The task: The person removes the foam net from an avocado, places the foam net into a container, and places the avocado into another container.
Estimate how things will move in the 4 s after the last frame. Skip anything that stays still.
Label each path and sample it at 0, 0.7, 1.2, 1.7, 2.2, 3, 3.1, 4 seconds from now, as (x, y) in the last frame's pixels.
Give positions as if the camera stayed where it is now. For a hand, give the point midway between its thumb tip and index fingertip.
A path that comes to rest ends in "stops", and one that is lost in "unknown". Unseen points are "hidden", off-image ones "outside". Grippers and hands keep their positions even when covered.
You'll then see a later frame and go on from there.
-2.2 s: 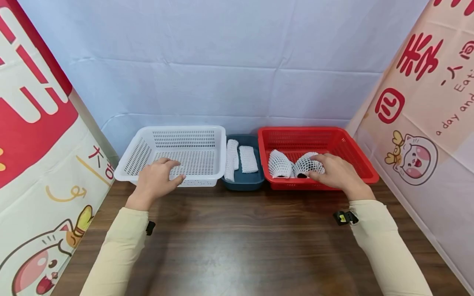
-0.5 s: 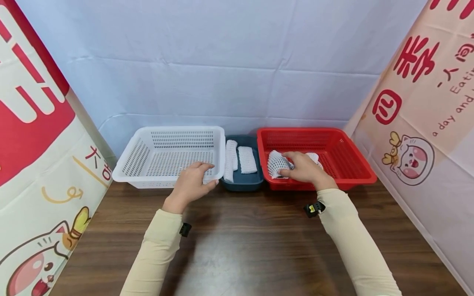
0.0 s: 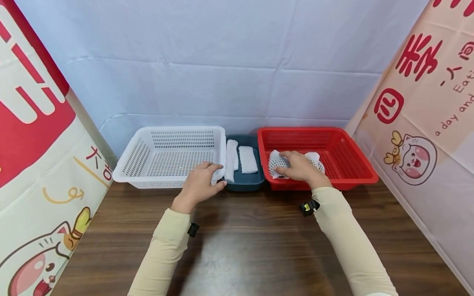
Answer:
left hand: (230, 174) (242, 174) (257, 181) (258, 185) (257, 185) (252, 171) (252, 171) (250, 177)
right hand: (283, 162) (279, 161) (276, 163) (276, 163) (277, 163) (282, 151) (282, 151) (280, 159)

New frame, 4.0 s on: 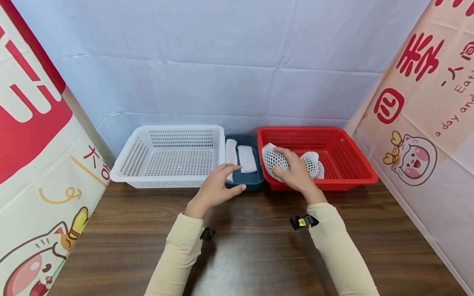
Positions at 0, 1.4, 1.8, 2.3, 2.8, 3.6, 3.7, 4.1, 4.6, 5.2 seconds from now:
dark green avocado: (276, 162) (261, 186) (257, 194) (249, 200) (248, 201) (246, 201) stops
white foam net sleeve: (275, 160) (259, 186) (255, 194) (247, 200) (246, 201) (243, 201) stops
left hand: (249, 177) (241, 184) (240, 187) (245, 197) (245, 200) (242, 198) (240, 198) (238, 198) (237, 197) (238, 200)
right hand: (279, 159) (272, 180) (269, 184) (261, 189) (260, 191) (258, 190) (259, 187) (270, 189) (269, 196) (266, 202)

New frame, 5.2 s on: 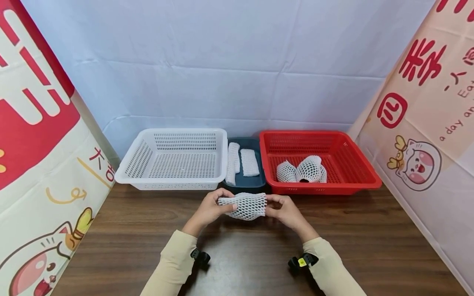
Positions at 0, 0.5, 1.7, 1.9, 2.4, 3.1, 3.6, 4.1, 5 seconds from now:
left hand: (240, 203) (242, 205) (241, 205) (242, 205) (242, 206) (237, 206) (236, 206) (239, 207) (247, 210)
right hand: (268, 204) (266, 209) (264, 213) (263, 213) (264, 214) (263, 212) (263, 211) (263, 209) (260, 208)

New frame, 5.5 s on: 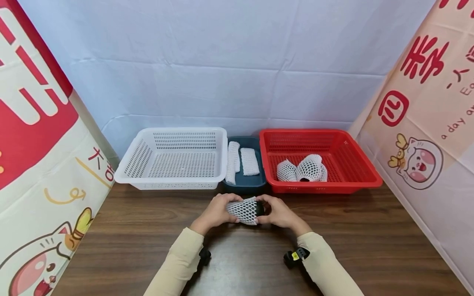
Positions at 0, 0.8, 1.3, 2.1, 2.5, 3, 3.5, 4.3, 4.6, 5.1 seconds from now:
dark green avocado: (252, 210) (253, 212) (254, 211) (255, 209) (255, 209) (255, 209) (259, 208) (267, 206) stops
white foam net sleeve: (243, 210) (241, 212) (242, 211) (243, 210) (243, 210) (239, 210) (230, 210) (218, 211) (220, 211) (222, 208)
left hand: (246, 210) (244, 211) (245, 208) (249, 211) (249, 211) (246, 210) (236, 207) (223, 207) (224, 206) (226, 202)
right hand: (260, 209) (263, 209) (262, 209) (260, 209) (259, 209) (260, 207) (265, 206) (276, 204) stops

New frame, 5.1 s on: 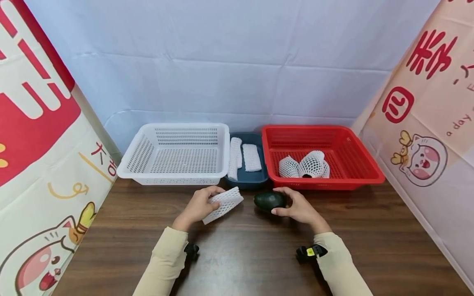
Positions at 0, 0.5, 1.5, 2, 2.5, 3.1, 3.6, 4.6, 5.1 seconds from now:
dark green avocado: (270, 201) (278, 200) (292, 201) (300, 200) (308, 200) (310, 201) (308, 201) (288, 200) (280, 199)
white foam net sleeve: (224, 204) (230, 198) (239, 176) (244, 168) (245, 159) (253, 161) stops
left hand: (228, 198) (232, 189) (239, 174) (245, 171) (248, 163) (255, 163) (256, 168) (249, 184) (250, 188)
right hand: (279, 200) (286, 200) (301, 201) unknown

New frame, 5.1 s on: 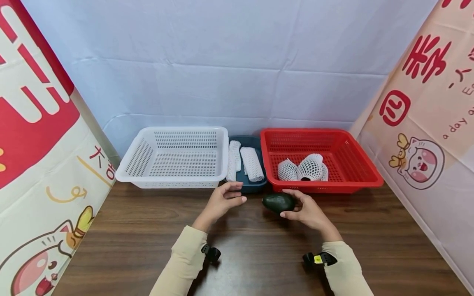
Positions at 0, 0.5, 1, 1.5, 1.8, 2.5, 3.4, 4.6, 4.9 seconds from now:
dark green avocado: (279, 202) (271, 202) (266, 200) (262, 201) (258, 202) (257, 201) (245, 194) (217, 174) (211, 170)
left hand: (249, 191) (254, 195) (258, 196) (262, 197) (260, 199) (259, 199) (245, 190) (218, 172) (211, 168)
right hand: (287, 202) (280, 202) (275, 199) (271, 200) (268, 201) (267, 201) (263, 197) (250, 189) (248, 189)

